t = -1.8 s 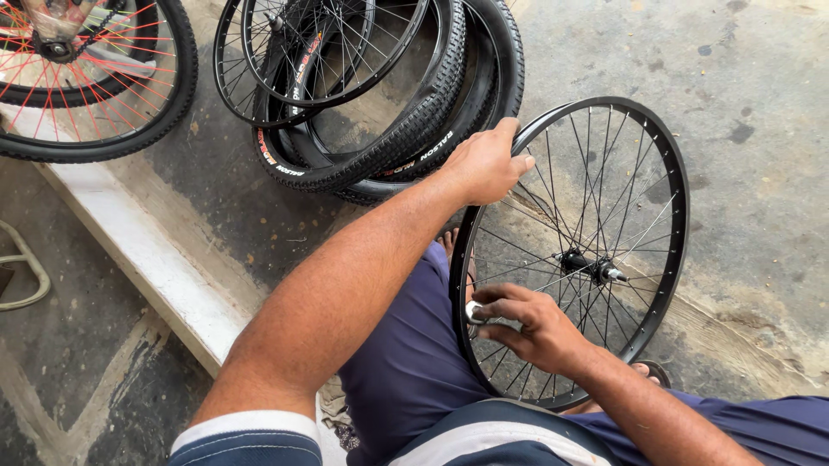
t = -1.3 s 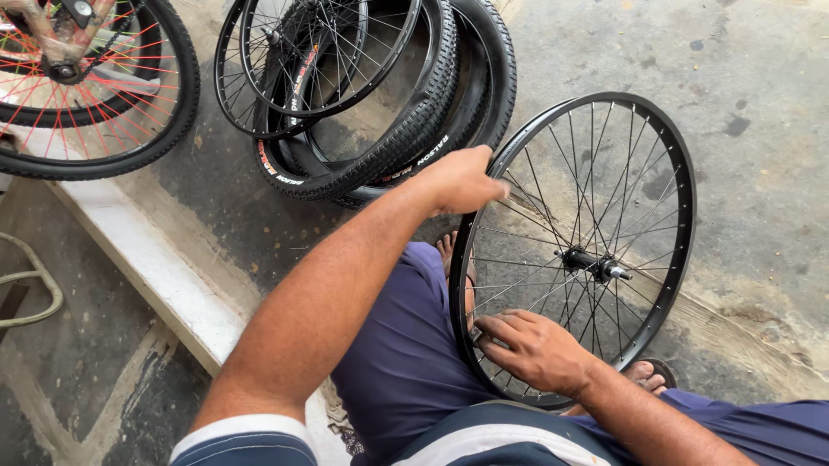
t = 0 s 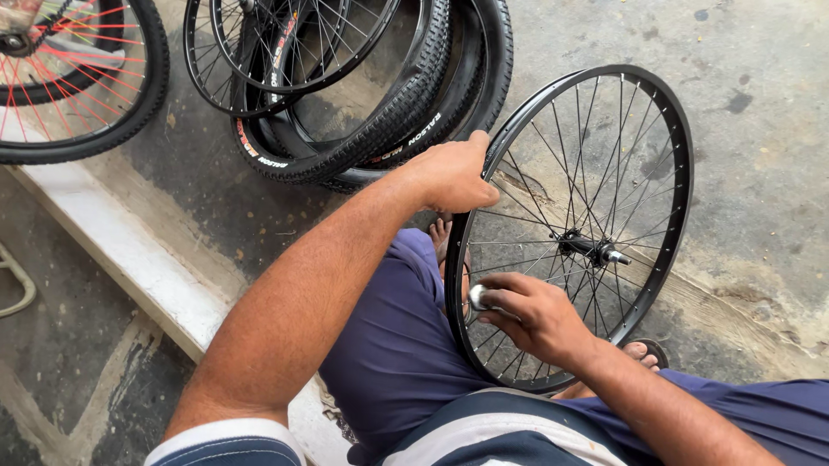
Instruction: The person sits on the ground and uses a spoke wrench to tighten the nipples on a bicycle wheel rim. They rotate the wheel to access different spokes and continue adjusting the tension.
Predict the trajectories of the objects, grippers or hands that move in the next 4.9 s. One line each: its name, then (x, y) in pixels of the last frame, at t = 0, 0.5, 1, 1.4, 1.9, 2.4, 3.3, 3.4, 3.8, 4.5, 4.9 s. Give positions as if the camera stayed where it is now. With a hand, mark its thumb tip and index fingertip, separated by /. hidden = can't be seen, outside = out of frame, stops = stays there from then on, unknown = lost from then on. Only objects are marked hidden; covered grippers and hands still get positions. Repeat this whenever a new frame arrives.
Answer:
small round silver spoke wrench: (479, 298) (475, 302) (476, 305) (476, 306) (474, 304) (479, 303) (482, 304) (478, 308) (478, 308) (482, 305) (501, 315)
left hand: (483, 192)/(470, 158) (482, 194)/(469, 160) (481, 195)/(467, 162) (480, 196)/(467, 162) (481, 196)/(468, 161) (483, 197)/(471, 162) (482, 197)/(472, 163) (482, 197)/(471, 163) (484, 196)/(473, 162) (499, 186)/(482, 154) (497, 198)/(487, 144)
right hand: (481, 317)/(480, 297) (473, 318)/(472, 290) (475, 318)/(471, 288) (476, 320)/(471, 287) (472, 323)/(469, 302) (478, 314)/(477, 298) (473, 321)/(477, 293) (473, 322)/(471, 288) (473, 317)/(474, 288) (475, 323)/(473, 300) (503, 328)/(506, 308)

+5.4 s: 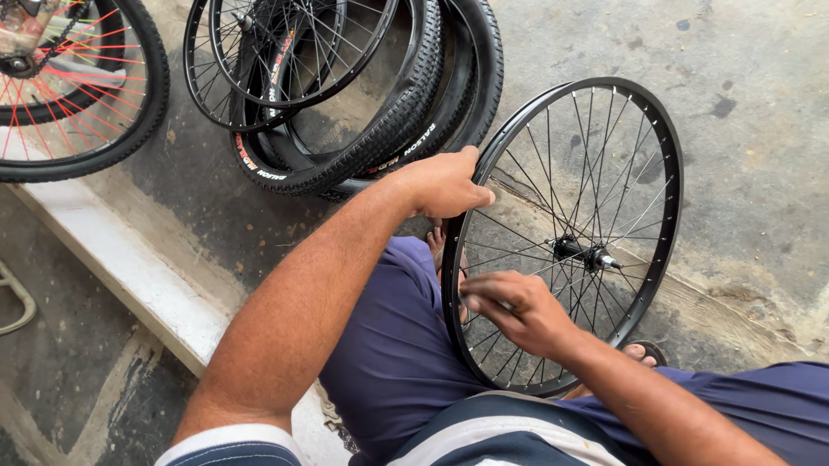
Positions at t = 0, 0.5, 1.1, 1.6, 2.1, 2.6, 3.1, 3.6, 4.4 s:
left hand: (490, 199)/(467, 174) (488, 200)/(467, 176) (489, 203)/(470, 178) (491, 202)/(470, 175) (492, 201)/(470, 173) (491, 201)/(470, 172) (509, 180)/(499, 140) (504, 197)/(476, 208) (500, 199)/(477, 186)
right hand: (471, 305)/(465, 293) (468, 321)/(472, 301) (469, 323)/(466, 293) (475, 321)/(480, 296) (470, 319)/(468, 296) (472, 317)/(476, 292) (478, 317)/(472, 297) (473, 302)/(471, 285) (478, 317)/(478, 289)

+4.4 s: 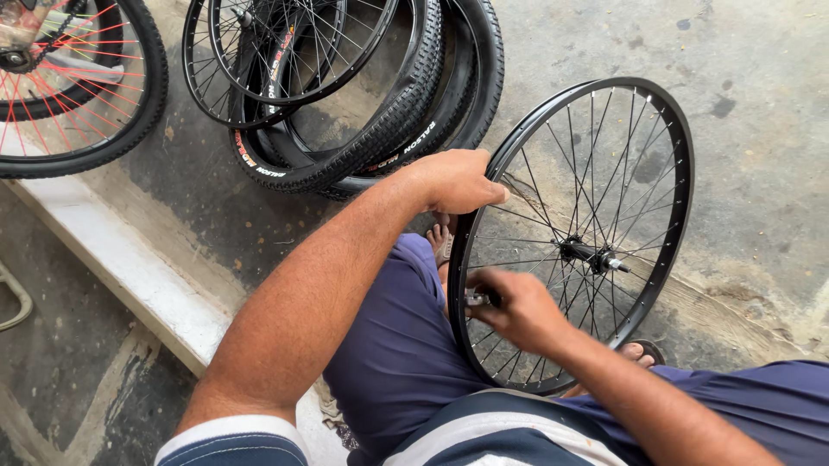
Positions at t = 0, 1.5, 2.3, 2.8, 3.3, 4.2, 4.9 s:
left hand: (500, 197)/(477, 184) (499, 201)/(471, 204) (496, 198)/(473, 194) (497, 199)/(476, 190) (513, 172)/(484, 155) (500, 195)/(473, 208) (503, 193)/(473, 209)

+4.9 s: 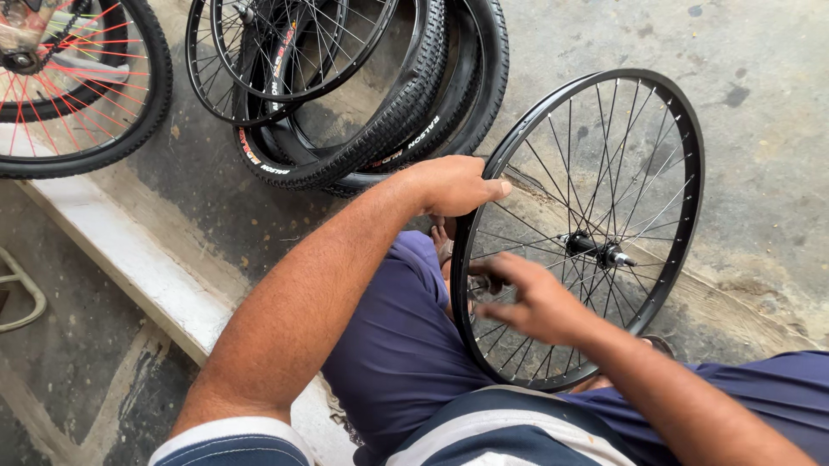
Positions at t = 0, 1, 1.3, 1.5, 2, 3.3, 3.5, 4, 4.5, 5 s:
small round silver spoke wrench: (479, 287) (478, 287) (481, 289) (479, 286) (479, 289) (505, 286) (482, 276) (479, 286) stops
left hand: (508, 188)/(478, 205) (505, 188)/(472, 209) (506, 190)/(473, 207) (504, 190)/(471, 209) (506, 189)/(478, 201) (513, 178)/(486, 171) (522, 153)/(484, 173) (520, 158)/(486, 174) stops
right hand: (477, 307)/(474, 277) (482, 304)/(479, 282) (476, 305)/(474, 274) (478, 303)/(481, 281) (479, 303)/(478, 272) (506, 303)/(509, 281) (487, 289)/(488, 270) (472, 300)/(474, 269) stops

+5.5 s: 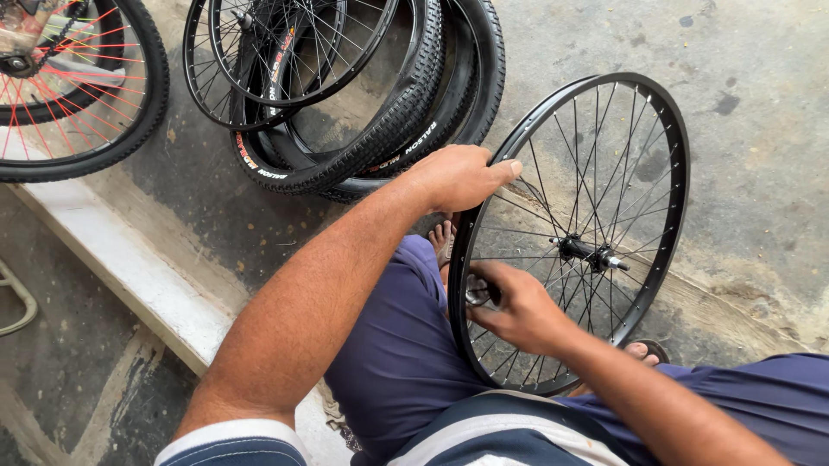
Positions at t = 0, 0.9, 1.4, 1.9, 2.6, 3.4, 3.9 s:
small round silver spoke wrench: (477, 291) (474, 294) (476, 291) (475, 294) (478, 265) (474, 271) (476, 272)
left hand: (517, 168)/(482, 186) (512, 168)/(476, 184) (514, 170)/(483, 180) (534, 152)/(507, 131) (510, 186)/(479, 184) (510, 175)/(477, 173) (510, 178)/(478, 176)
right hand: (475, 309)/(470, 277) (479, 303)/(472, 285) (472, 310)/(465, 272) (476, 305)/(472, 286) (480, 274)/(477, 260) (467, 285)/(477, 260) (473, 293)/(472, 262)

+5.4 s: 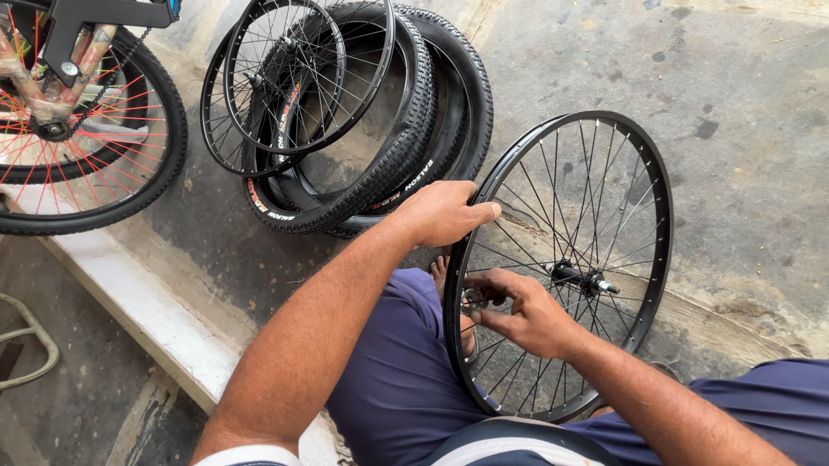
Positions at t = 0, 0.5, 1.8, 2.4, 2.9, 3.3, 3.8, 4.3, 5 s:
black spoked bicycle wheel without tire: (560, 269) (567, 268) (572, 264) (573, 264) (574, 266) (578, 273) (564, 268) stops
small round silver spoke wrench: (474, 298) (478, 325) (481, 338) (481, 334) (483, 337) (486, 344) (477, 334) (483, 335) (485, 337)
left hand: (498, 210)/(468, 216) (494, 223)/(481, 176) (486, 234)/(471, 206) (487, 238)/(471, 211) (490, 237)/(471, 210) (515, 220)/(501, 180) (501, 211)/(473, 226) (501, 216)/(470, 226) (498, 218)/(474, 206)
right hand: (474, 317)/(464, 282) (479, 341)/(474, 326) (478, 353)/(475, 317) (487, 350)/(482, 328) (485, 353)/(484, 327) (488, 357)/(485, 340) (478, 342)/(476, 326) (482, 353)/(476, 322) (484, 351)/(484, 322)

